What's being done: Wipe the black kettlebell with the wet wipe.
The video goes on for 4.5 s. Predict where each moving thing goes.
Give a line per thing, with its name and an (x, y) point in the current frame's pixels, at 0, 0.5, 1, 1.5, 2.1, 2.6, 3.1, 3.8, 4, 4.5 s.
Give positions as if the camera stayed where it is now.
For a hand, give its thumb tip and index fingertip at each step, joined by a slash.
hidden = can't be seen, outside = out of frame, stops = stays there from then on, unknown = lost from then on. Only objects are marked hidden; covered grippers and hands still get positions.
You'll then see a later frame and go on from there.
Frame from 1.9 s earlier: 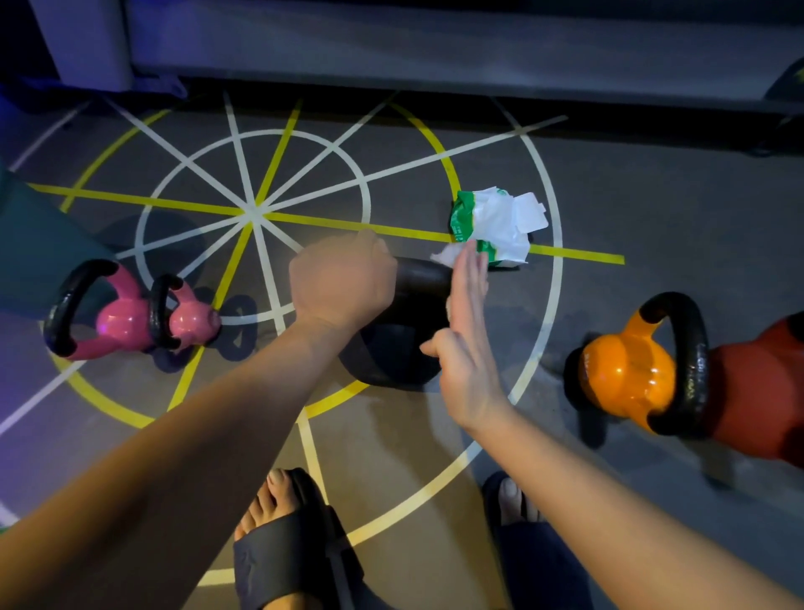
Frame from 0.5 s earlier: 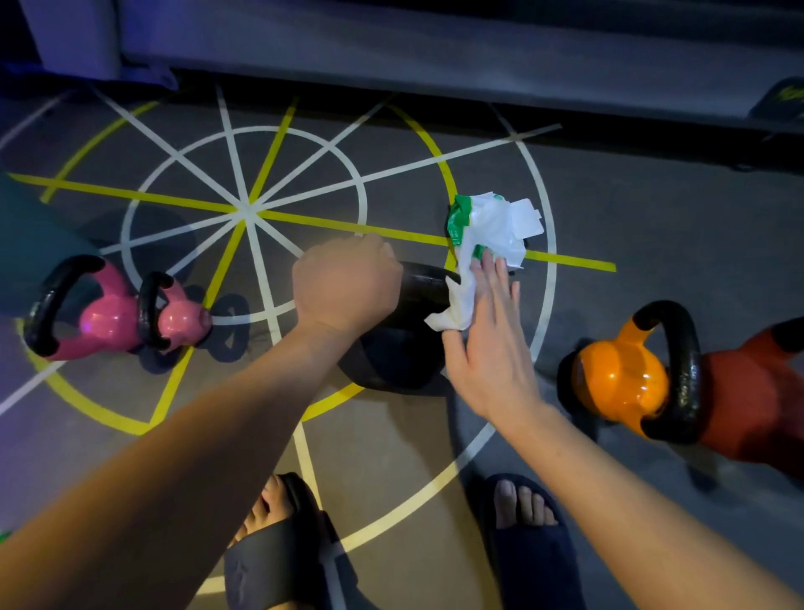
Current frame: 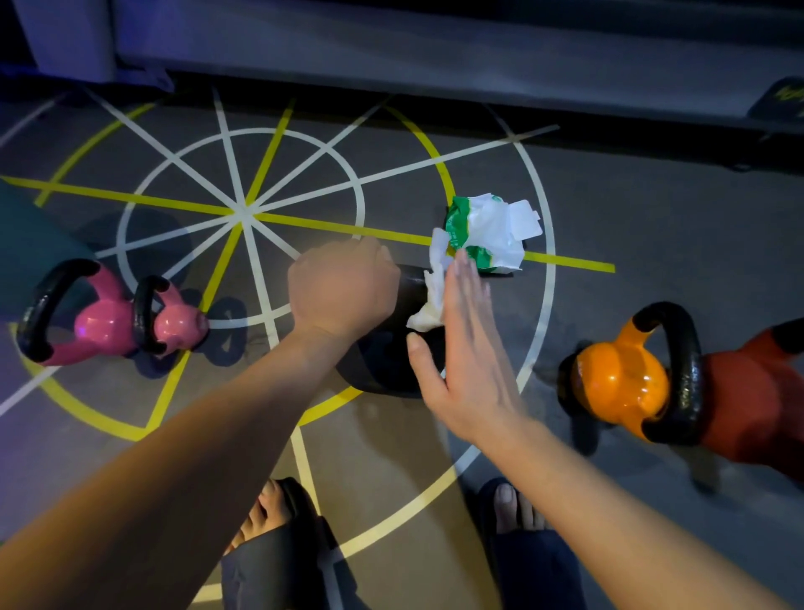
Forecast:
white wet wipe: (435, 282) (471, 293) (423, 260) (428, 251) (436, 266) (470, 296) (450, 284) (413, 269) (376, 263) (386, 265)
left hand: (374, 245)/(363, 270) (373, 245)/(363, 271) (372, 244)/(363, 271) (372, 243)/(363, 269) (372, 244)/(363, 268) (371, 244)/(364, 270) (372, 246)/(364, 272) (332, 226)/(357, 255) (322, 240)/(341, 274) (326, 253)/(340, 279)
right hand: (418, 330)/(457, 263) (479, 337)/(490, 288) (460, 319)/(441, 271) (439, 300)/(426, 255) (461, 305)/(450, 261) (504, 329)/(490, 278) (470, 317)/(472, 277) (418, 294)/(408, 277) (385, 285)/(369, 275) (378, 288)/(375, 264)

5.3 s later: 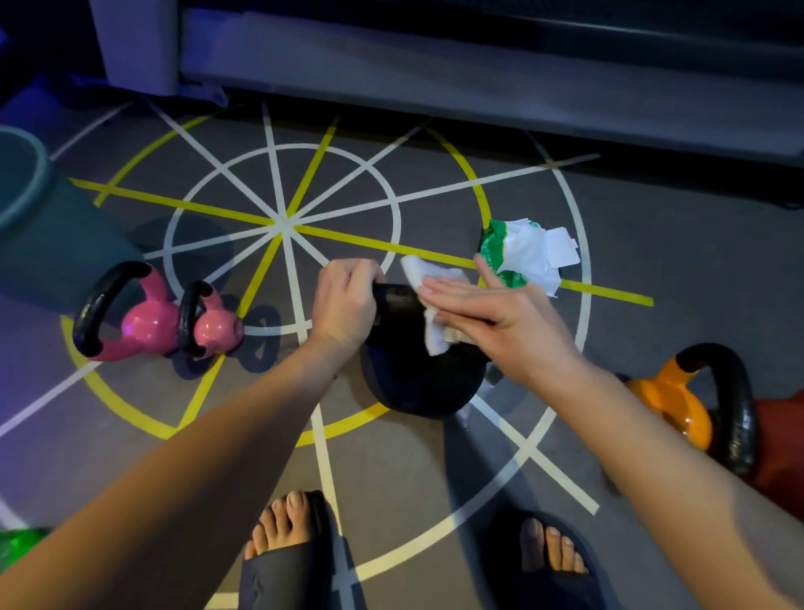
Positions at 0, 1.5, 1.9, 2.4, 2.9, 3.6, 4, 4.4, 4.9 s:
white wet wipe: (435, 299) (433, 292) (446, 295) (391, 280) (388, 284) (345, 295) (358, 290) (361, 297) (337, 307)
left hand: (374, 270)/(376, 301) (373, 270)/(378, 299) (369, 270)/(380, 301) (367, 268)/(373, 302) (340, 285)/(368, 291) (349, 339)/(346, 308) (334, 331)/(336, 332) (349, 332)/(356, 315) (319, 347)/(303, 301)
right hand: (437, 316)/(424, 278) (462, 306)/(439, 284) (488, 313)/(458, 287) (415, 302)/(387, 295) (405, 312)/(386, 283) (348, 310)/(341, 308) (371, 306)/(368, 305) (391, 313)/(377, 306) (340, 335)/(315, 281)

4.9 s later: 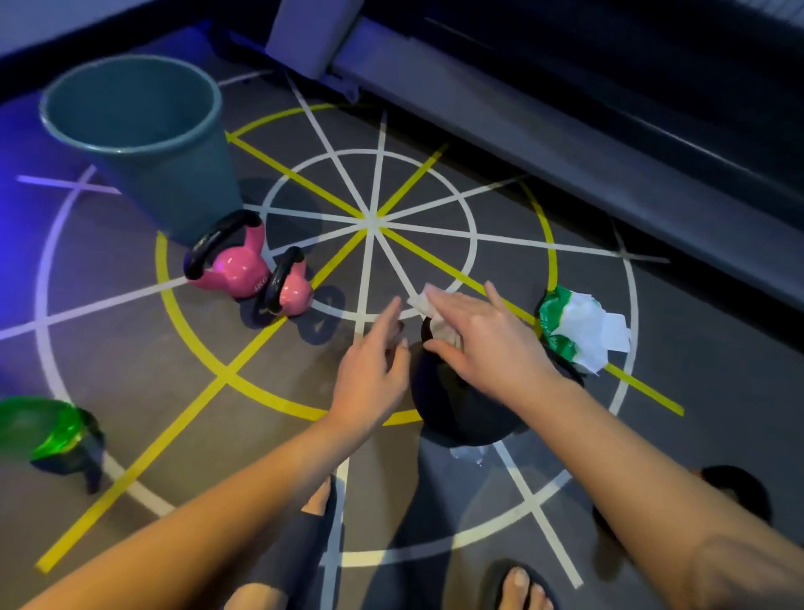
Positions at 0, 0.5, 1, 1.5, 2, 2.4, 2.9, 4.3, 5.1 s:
white wet wipe: (435, 317) (477, 321) (440, 315) (464, 305) (425, 313) (424, 338) (417, 324) (428, 311) (435, 325)
left hand: (403, 345)/(401, 301) (471, 324)/(468, 295) (431, 333)/(431, 300) (444, 328)/(454, 300) (420, 334)/(427, 306) (418, 349)/(425, 323) (416, 334)/(419, 311) (404, 344)/(422, 306) (416, 338)/(430, 297)
right hand: (429, 342)/(423, 289) (483, 361)/(505, 298) (485, 350)/(495, 282) (483, 350)/(497, 296) (482, 345)/(501, 298) (483, 344)/(501, 299) (484, 345)/(502, 300) (486, 346)/(502, 314) (485, 346)/(501, 316)

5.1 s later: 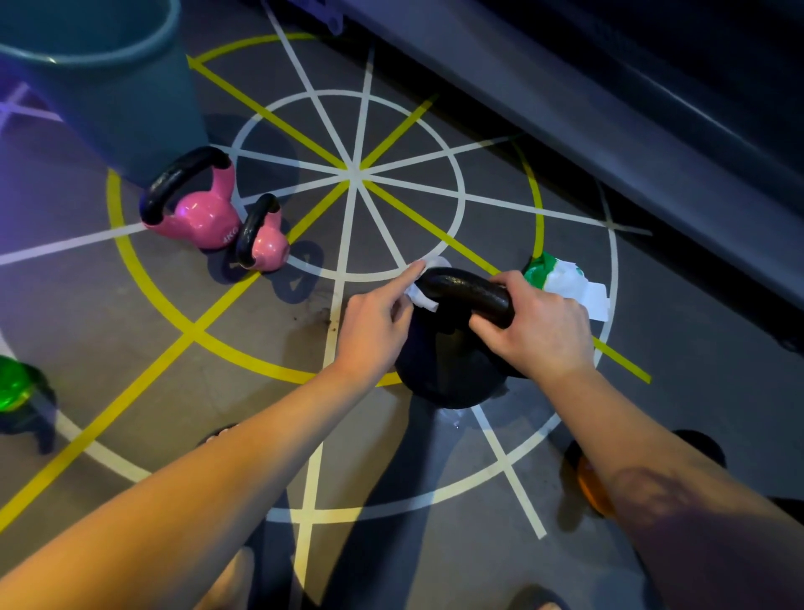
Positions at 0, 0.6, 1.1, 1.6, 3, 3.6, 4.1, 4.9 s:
white wet wipe: (422, 285) (416, 280) (407, 308) (404, 281) (503, 293) (464, 283) (514, 376) (490, 369)
left hand: (401, 299)/(419, 256) (400, 295)/(415, 263) (412, 316)/(424, 308) (395, 283)/(430, 268) (473, 307)/(501, 276) (453, 304)/(459, 288) (504, 410)/(494, 386) (487, 372)/(497, 378)
right hand: (473, 309)/(491, 279) (474, 308)/(494, 280) (474, 310)/(494, 280) (473, 307)/(492, 277) (479, 322)/(507, 309) (491, 332)/(532, 274) (533, 397)/(524, 397) (537, 420)/(523, 403)

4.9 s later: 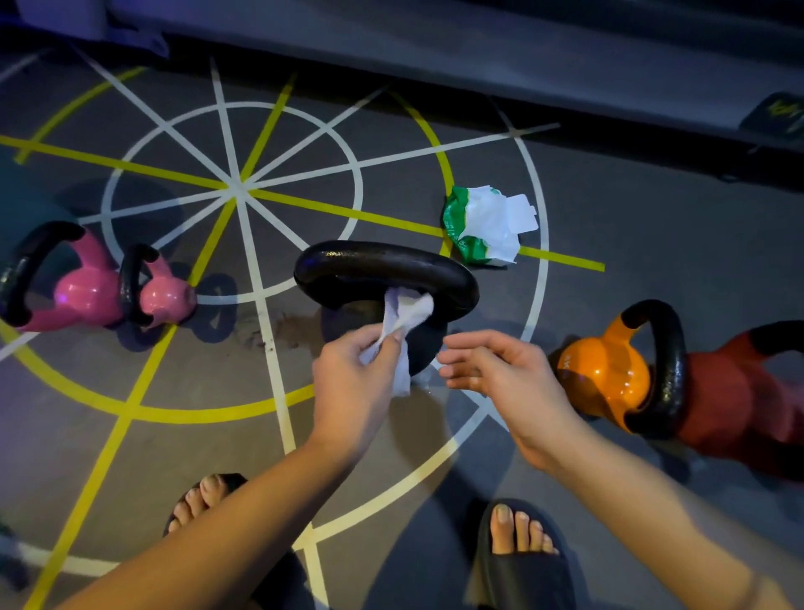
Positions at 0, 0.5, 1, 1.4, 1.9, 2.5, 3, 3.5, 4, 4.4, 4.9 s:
white wet wipe: (400, 327) (431, 314) (431, 301) (434, 323) (431, 316) (443, 322) (465, 264) (438, 319) (436, 325) (444, 314) (440, 312)
left hand: (397, 331)/(410, 333) (436, 332)/(437, 305) (422, 330)/(444, 303) (433, 332)/(452, 294) (431, 325)/(437, 299) (439, 306)/(458, 289) (406, 333)/(415, 309) (431, 304)/(438, 327) (416, 320)/(432, 299) (428, 298)/(438, 302) (429, 309)/(435, 306)
right hand: (468, 356)/(447, 346) (471, 378)/(452, 369) (487, 371)/(468, 362) (491, 377)/(469, 373) (493, 384)/(470, 384) (479, 395)/(455, 396) (479, 395)/(457, 400) (484, 381)/(465, 376) (463, 318)/(468, 269) (459, 322)/(467, 279) (457, 321)/(465, 280)

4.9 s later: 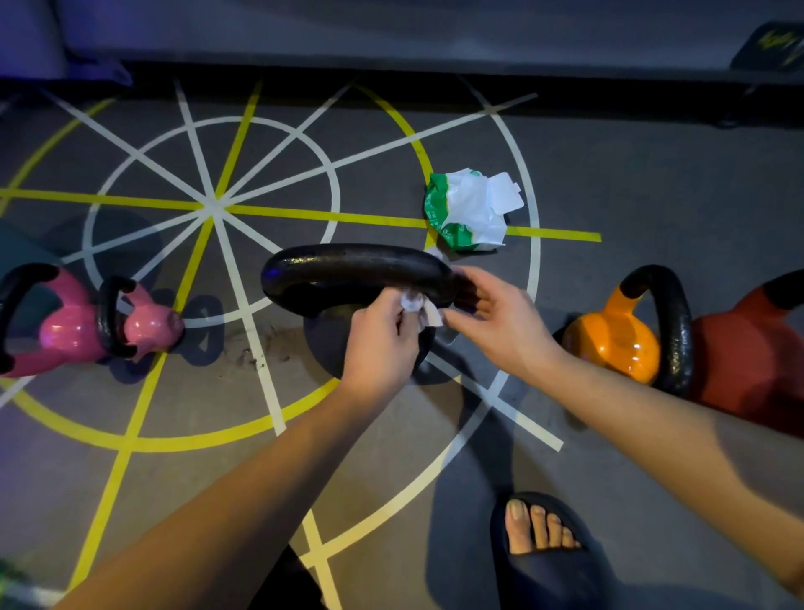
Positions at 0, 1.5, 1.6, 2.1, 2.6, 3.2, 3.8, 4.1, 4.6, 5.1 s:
white wet wipe: (420, 307) (402, 304) (383, 302) (389, 301) (355, 297) (331, 297) (323, 297) (334, 296) (315, 298) (297, 307)
left hand: (407, 305)/(415, 301) (405, 312)/(405, 273) (386, 309)/(388, 272) (401, 313)/(404, 264) (374, 310)/(375, 270) (334, 303)/(343, 268) (335, 308)/(337, 275) (352, 306)/(353, 272) (326, 304)/(337, 277) (306, 321)/(311, 294)

